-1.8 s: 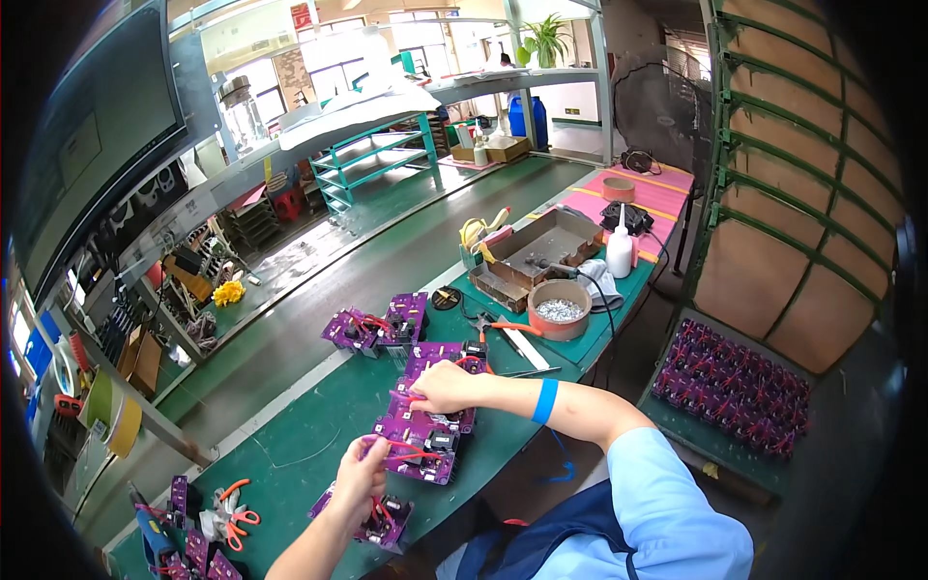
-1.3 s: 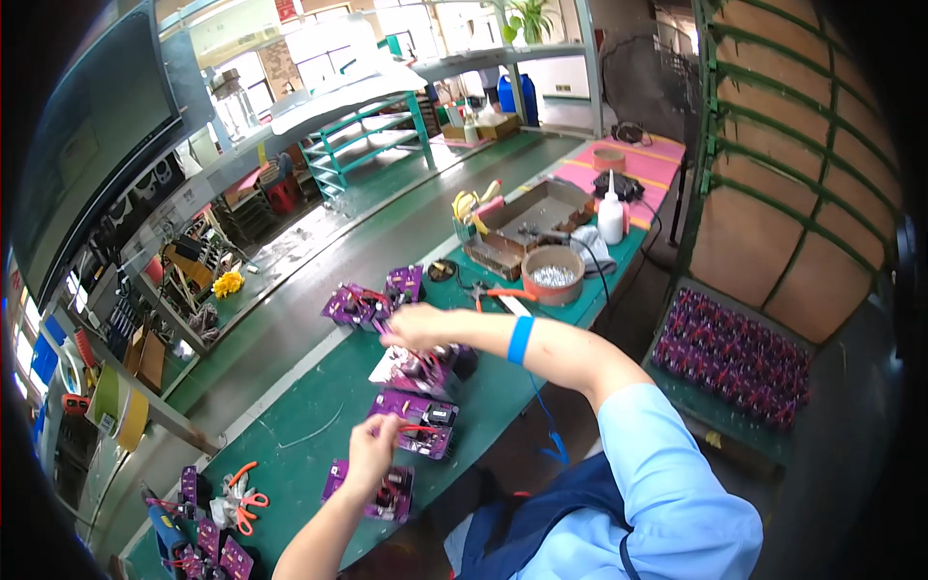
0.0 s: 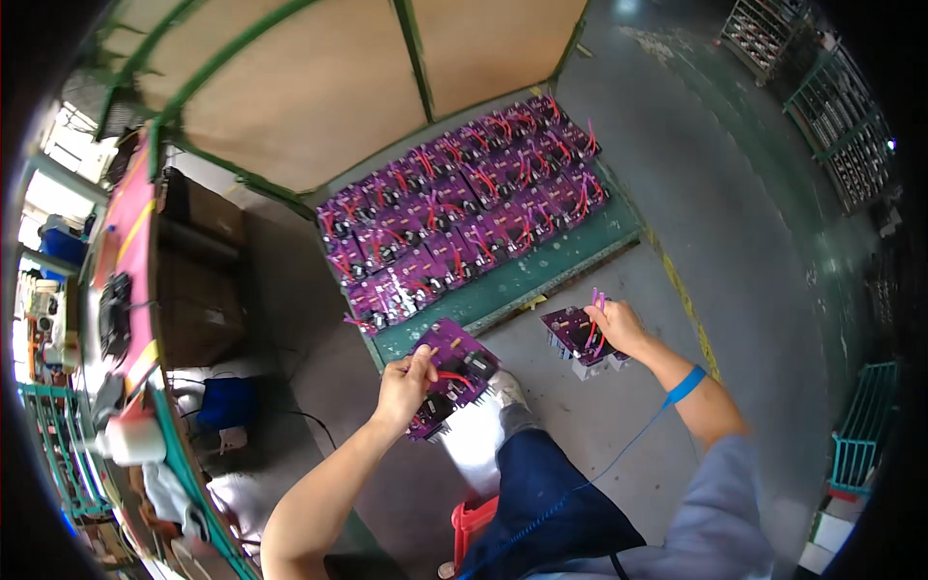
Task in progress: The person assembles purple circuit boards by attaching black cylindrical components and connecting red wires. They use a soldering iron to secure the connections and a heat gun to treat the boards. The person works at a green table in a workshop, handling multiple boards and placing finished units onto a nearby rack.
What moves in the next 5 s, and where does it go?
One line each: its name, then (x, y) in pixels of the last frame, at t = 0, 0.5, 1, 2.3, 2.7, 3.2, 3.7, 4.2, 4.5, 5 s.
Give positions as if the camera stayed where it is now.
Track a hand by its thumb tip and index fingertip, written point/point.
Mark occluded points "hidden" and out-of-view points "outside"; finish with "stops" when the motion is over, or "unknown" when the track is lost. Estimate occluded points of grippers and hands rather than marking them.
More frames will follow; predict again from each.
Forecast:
purple circuit board with red wires: (432, 407) (407, 376) (426, 377) (539, 291) (496, 319) (521, 329) (506, 338) (511, 359) (521, 350) (513, 385)
purple circuit board with red wires: (457, 362) (433, 346) (458, 334) (573, 240) (526, 281) (548, 287) (533, 295) (537, 310) (548, 298) (538, 329)
purple circuit board with red wires: (576, 333) (568, 290) (494, 307) (602, 209) (543, 255) (568, 263) (551, 269) (551, 284) (563, 269) (557, 287)
purple circuit board with red wires: (600, 345) (599, 285) (538, 288) (651, 157) (612, 176) (615, 204) (603, 193) (594, 202) (595, 209) (596, 191)
left hand: (423, 347)/(431, 385) (433, 341)/(433, 371) (486, 347)/(482, 339) (575, 269)/(575, 271) (522, 301)/(527, 308) (543, 312)/(545, 316) (529, 320)/(534, 324) (543, 335)/(542, 339) (556, 326)/(554, 331) (547, 358)/(547, 365)
right hand: (586, 309)/(597, 320) (570, 295)/(582, 306) (499, 349)/(504, 345) (642, 155)/(652, 167) (595, 197)/(605, 202) (638, 209)/(634, 216) (606, 198)/(618, 185) (603, 201)/(612, 192) (613, 194)/(624, 196) outside

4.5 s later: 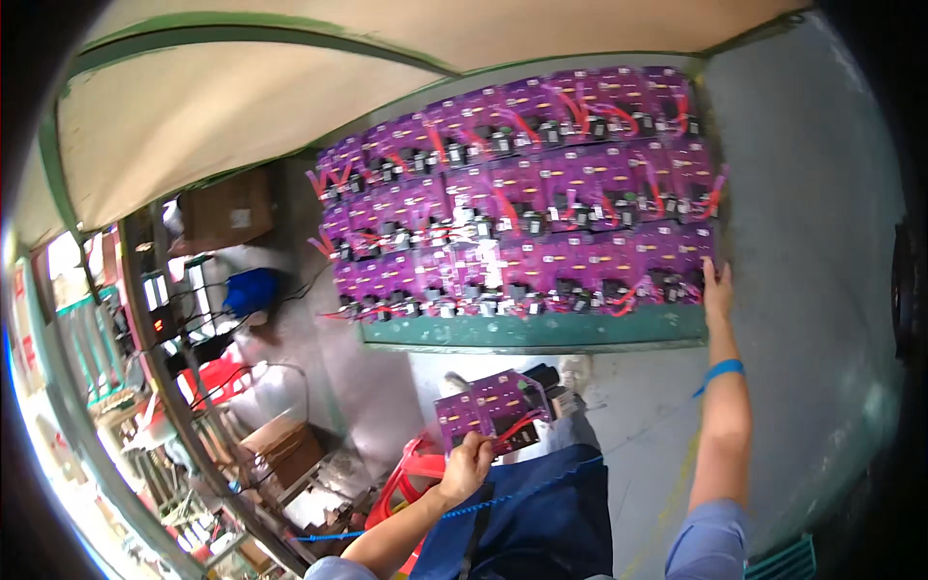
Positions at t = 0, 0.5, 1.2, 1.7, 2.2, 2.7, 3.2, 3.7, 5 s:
purple circuit board with red wires: (464, 420) (430, 456) (411, 447) (377, 404) (349, 393) (383, 430) (406, 404) (435, 381) (522, 326)
purple circuit board with red wires: (505, 406) (468, 439) (430, 423) (388, 377) (362, 373) (384, 407) (439, 376) (441, 333) (441, 333)
purple circuit board with red wires: (539, 389) (496, 432) (410, 412) (370, 358) (374, 342) (385, 332) stops
left hand: (488, 444)/(486, 443) (454, 472)/(455, 472) (412, 437)/(421, 442) (381, 391)/(384, 392) (351, 389)/(355, 383) (371, 426)/(380, 423) (411, 405)/(421, 401) (442, 376)/(438, 373) (487, 431)/(489, 424)

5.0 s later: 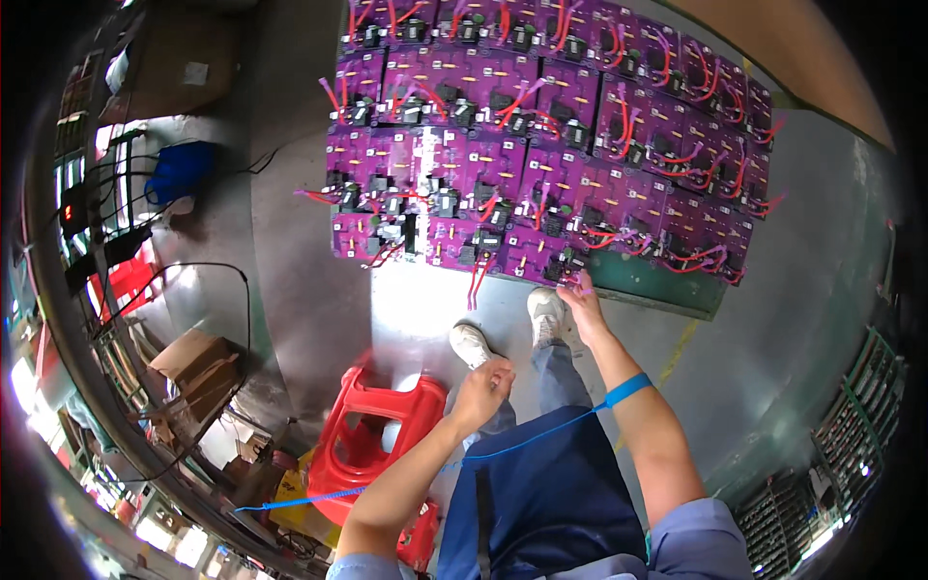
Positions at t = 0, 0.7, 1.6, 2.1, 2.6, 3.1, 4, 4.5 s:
left hand: (511, 376)/(510, 367) (493, 293)/(477, 295) (368, 241)/(368, 251) (390, 221)/(379, 234) (319, 432)/(326, 427) (229, 527)/(231, 525) (145, 494)/(162, 488) (252, 549)/(259, 544)
right hand: (557, 286)/(571, 265) (546, 304)/(590, 282) (490, 253)/(516, 206) (488, 194)/(502, 150) (539, 382)/(535, 372) (390, 325)/(386, 306) (265, 481)/(258, 464) (256, 518)/(246, 511)

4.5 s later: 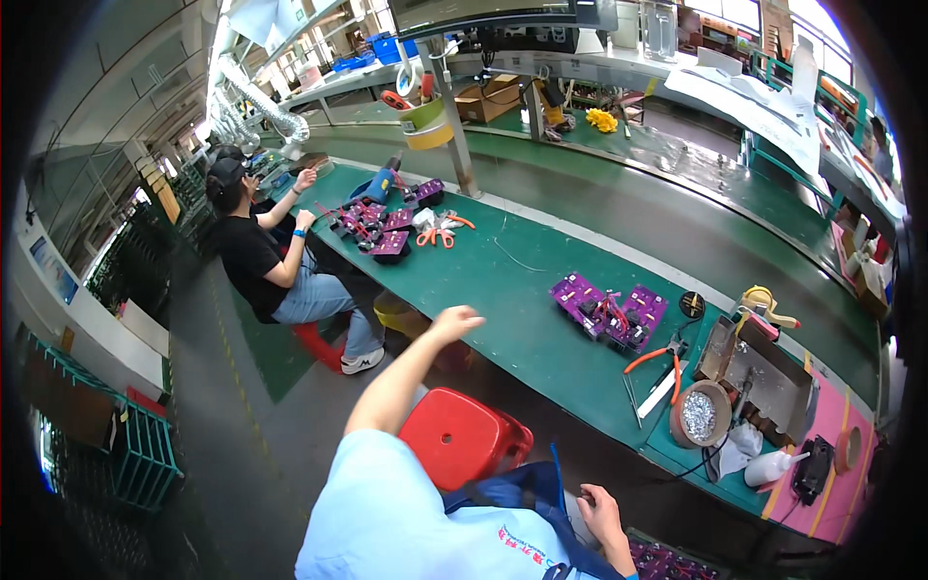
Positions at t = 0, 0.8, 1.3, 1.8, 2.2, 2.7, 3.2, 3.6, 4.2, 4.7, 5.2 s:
orange-handled scissors: (435, 233) (435, 233) (435, 233) (444, 236) (455, 226) (383, 146) (399, 121) (413, 101) stops
orange-handled pliers: (448, 220) (448, 220) (448, 220) (448, 220) (448, 220) (448, 220) (448, 220) (453, 225) (415, 152) (374, 95) (387, 121)
left hand: (482, 323)/(473, 318) (346, 224)/(339, 228) (370, 204)/(370, 216) (362, 207)/(351, 192) (449, 236)/(456, 239) (394, 152)/(396, 152) (391, 85)/(387, 80) (382, 90)/(387, 79) (421, 175)/(425, 169) (377, 98)/(382, 105) (385, 135)/(389, 147)
right hand: (580, 502)/(585, 488) (507, 394)/(507, 386) (441, 270)/(446, 256) (451, 248)/(458, 233) (458, 233)/(464, 224) (413, 224)/(426, 198) (437, 253)/(439, 239) (449, 249)/(458, 238) (420, 181)/(423, 173) (419, 218)/(419, 203) (453, 242)/(456, 234)

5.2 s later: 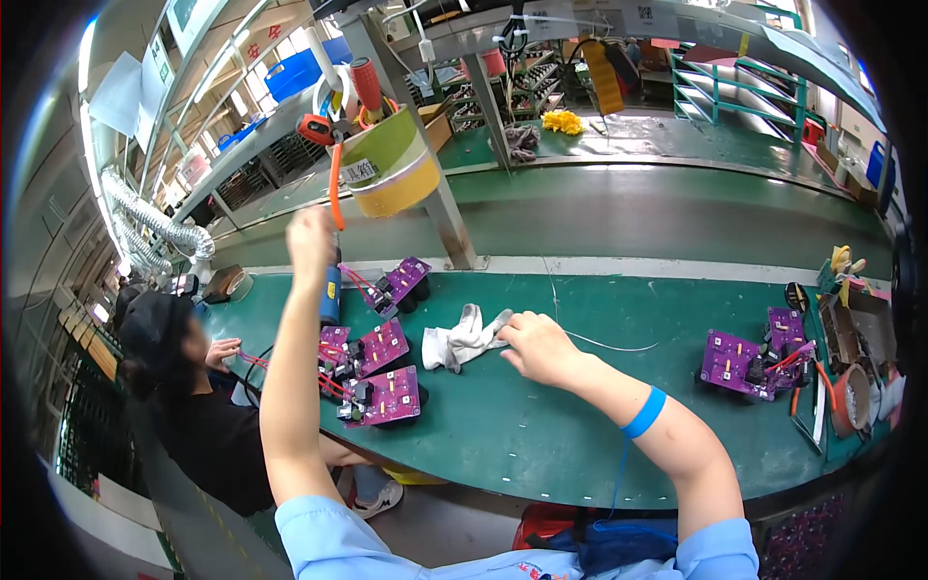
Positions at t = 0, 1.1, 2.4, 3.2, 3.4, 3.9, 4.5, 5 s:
white cloth glove: (461, 339) (425, 320) (310, 120) stops
thin solder wire: (583, 338) (583, 338) (583, 338) (579, 338) (581, 338) (654, 263) (636, 299) (602, 306)
purple circuit board with red wires: (384, 397) (384, 397) (384, 397) (380, 399) (402, 394) (552, 287) (567, 292) (567, 292)
purple circuit board with red wires: (377, 348) (377, 348) (377, 348) (376, 350) (389, 356) (587, 277) (642, 291) (642, 291)
left hand: (321, 205)/(333, 226) (398, 307)/(418, 303) (280, 105)/(279, 99) (328, 333)/(333, 351) (359, 321)/(352, 344) (544, 194)/(539, 222) (399, 313)/(360, 300) (254, 347)/(269, 342)
right hand: (505, 356)/(504, 340) (532, 404)/(530, 393) (544, 406)/(541, 400) (606, 347)/(607, 345) (614, 342)/(614, 337) (730, 269)/(723, 263) (698, 311)/(690, 308) (651, 336)/(643, 331)

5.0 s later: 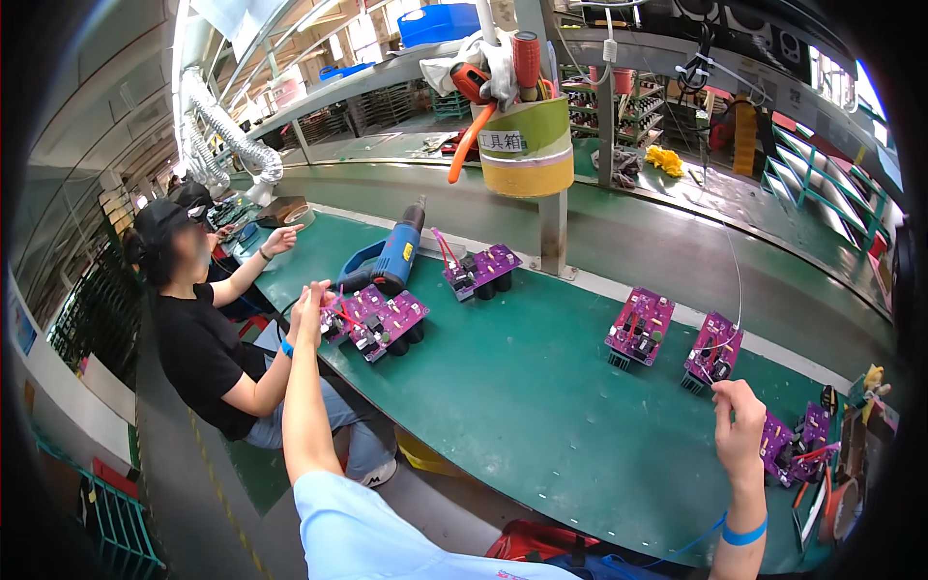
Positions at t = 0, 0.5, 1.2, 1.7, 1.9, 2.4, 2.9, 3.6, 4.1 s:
thin solder wire: (703, 355) (697, 365) (705, 391) (708, 387) (708, 387) (710, 423) (735, 451) stops
purple circuit board with red wires: (386, 318) (406, 328) (603, 329) (597, 321) stops
purple circuit board with red wires: (344, 319) (361, 349) (558, 341) (562, 347) stops
purple circuit board with red wires: (484, 270) (484, 270) (484, 270) (484, 270) (479, 272) (530, 480) (717, 513) (700, 502) (693, 501)
left hand: (307, 283)/(322, 283) (384, 307)/(373, 328) (648, 303)/(637, 304) (433, 241)/(410, 236) (433, 242)/(438, 254) (505, 363)/(490, 396) (744, 474)/(726, 486) (647, 513)/(696, 448) (645, 515)/(694, 460)
right hand: (722, 396)/(719, 389) (705, 412)/(703, 406) (698, 442)/(698, 435) (700, 438)/(701, 432) (698, 439)/(697, 434) (701, 476)/(707, 460) (712, 576)/(720, 570) (743, 526)/(742, 517) (714, 515)/(732, 489)

